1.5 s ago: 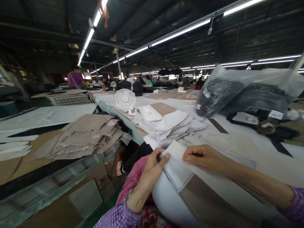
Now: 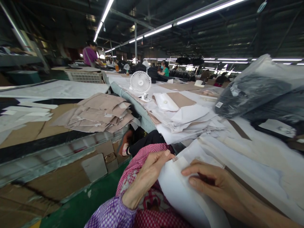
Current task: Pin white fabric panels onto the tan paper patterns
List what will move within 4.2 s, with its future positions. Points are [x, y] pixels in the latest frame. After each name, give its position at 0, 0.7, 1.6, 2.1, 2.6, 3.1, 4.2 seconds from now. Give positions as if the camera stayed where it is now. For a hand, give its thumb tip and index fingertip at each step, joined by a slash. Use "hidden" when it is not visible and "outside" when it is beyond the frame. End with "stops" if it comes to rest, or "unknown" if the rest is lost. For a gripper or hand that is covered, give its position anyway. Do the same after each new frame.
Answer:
white fabric panel with tan patch: [204, 187] [206, 187] [207, 187] [208, 187] [218, 186] [214, 177] [194, 134]
left hand: [170, 150]/[176, 162] [174, 154]/[176, 169] [172, 152]/[178, 168] [179, 162]/[177, 166] [180, 157]/[179, 161] [175, 145]/[172, 151] [186, 158]/[194, 153]
right hand: [189, 178]/[180, 179] [186, 178]/[179, 179] [187, 181]/[178, 178] [194, 174]/[185, 172] [182, 161]/[178, 156] [180, 144]/[190, 149] [259, 169]/[252, 174]

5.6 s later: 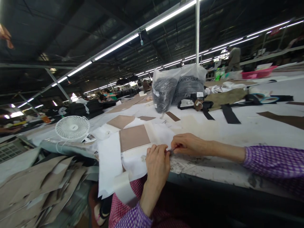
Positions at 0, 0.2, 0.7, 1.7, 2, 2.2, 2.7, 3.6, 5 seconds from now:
left hand: [167, 151]/[169, 150] [167, 152]/[169, 154] [167, 152]/[169, 152] [172, 157]/[170, 148] [172, 156]/[173, 150] [176, 156]/[177, 154] [175, 152]/[176, 155] [176, 152]/[176, 156] [174, 158]/[174, 159]
right hand: [174, 150]/[174, 149] [173, 150]/[171, 148] [176, 152]/[175, 153] [176, 152]/[177, 155] [184, 140]/[182, 140] [188, 155]/[186, 151] [183, 149]/[184, 149] [185, 154]/[183, 152] [185, 153]/[185, 150]

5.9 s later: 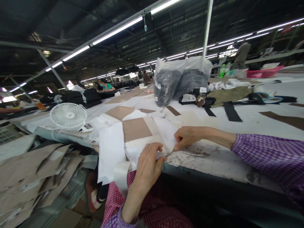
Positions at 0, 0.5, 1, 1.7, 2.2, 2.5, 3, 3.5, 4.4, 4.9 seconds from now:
white fabric panel with tan patch: [139, 141] [139, 140] [138, 140] [138, 141] [138, 140] [138, 141] [138, 141] [137, 141] [145, 139] [145, 139]
left hand: [165, 156]/[166, 149] [168, 152]/[168, 155] [168, 152]/[168, 154] [163, 149]/[163, 152] [163, 148]/[163, 151] [163, 148]/[163, 151] [162, 148]/[163, 153] [160, 149]/[163, 153] [165, 150]/[164, 154] [162, 150]/[163, 154]
right hand: [175, 150]/[183, 144] [175, 133]/[185, 136] [172, 152]/[173, 151] [172, 148]/[172, 146] [171, 151]/[171, 143] [169, 149]/[171, 143] [168, 151]/[170, 144] [169, 144]/[172, 140] [174, 148]/[176, 145] [167, 152]/[175, 143]

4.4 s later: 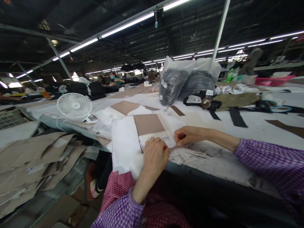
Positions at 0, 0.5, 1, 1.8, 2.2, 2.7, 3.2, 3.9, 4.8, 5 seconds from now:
white fabric panel with tan patch: [150, 135] [149, 135] [151, 132] [152, 133] [152, 133] [151, 133] [151, 132] [149, 132] [152, 129] [153, 129]
left hand: [169, 148]/[168, 151] [166, 147]/[167, 151] [170, 143]/[172, 146] [165, 148]/[164, 150] [162, 146]/[163, 150] [162, 145]/[162, 150] [135, 157]/[137, 161] [133, 121]/[145, 128] [161, 148]/[161, 151] [161, 149]/[162, 146]
right hand: [178, 147]/[180, 144] [171, 150]/[178, 142] [178, 123]/[182, 123] [175, 144]/[175, 141] [171, 146]/[174, 141] [167, 146]/[173, 142] [164, 146]/[173, 141] [164, 145]/[173, 142] [172, 136]/[171, 134] [170, 147]/[167, 143]

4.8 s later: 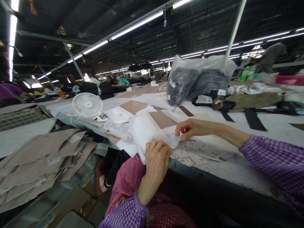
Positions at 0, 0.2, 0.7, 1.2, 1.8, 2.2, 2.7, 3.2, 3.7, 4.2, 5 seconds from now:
left hand: [170, 149]/[171, 152] [170, 149]/[171, 147] [169, 146]/[169, 151] [168, 147]/[168, 152] [165, 148]/[167, 148] [165, 150]/[166, 153] [163, 149]/[163, 153] [161, 149]/[162, 152] [164, 147]/[164, 151] [167, 143]/[169, 147] [162, 147]/[163, 151]
right hand: [182, 138]/[180, 135] [180, 148]/[176, 144] [178, 145]/[177, 144] [173, 148]/[177, 143] [170, 148]/[171, 148] [171, 152]/[170, 147] [167, 151]/[170, 147] [169, 148]/[171, 145] [168, 149]/[171, 146] [172, 146]/[173, 145] [169, 149]/[173, 145]

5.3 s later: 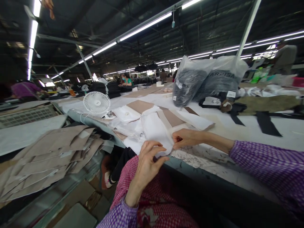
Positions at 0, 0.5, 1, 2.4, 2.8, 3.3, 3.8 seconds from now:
left hand: [167, 154]/[167, 150] [163, 152]/[165, 156] [155, 152]/[154, 148] [158, 143]/[157, 147] [167, 152]/[170, 144] [162, 156]/[166, 150] [165, 134]/[168, 135]
right hand: [174, 149]/[179, 145] [174, 149]/[178, 145] [167, 151]/[177, 144] [169, 144]/[181, 140] [169, 144]/[181, 140] [184, 124]/[188, 127] [175, 134]/[175, 135]

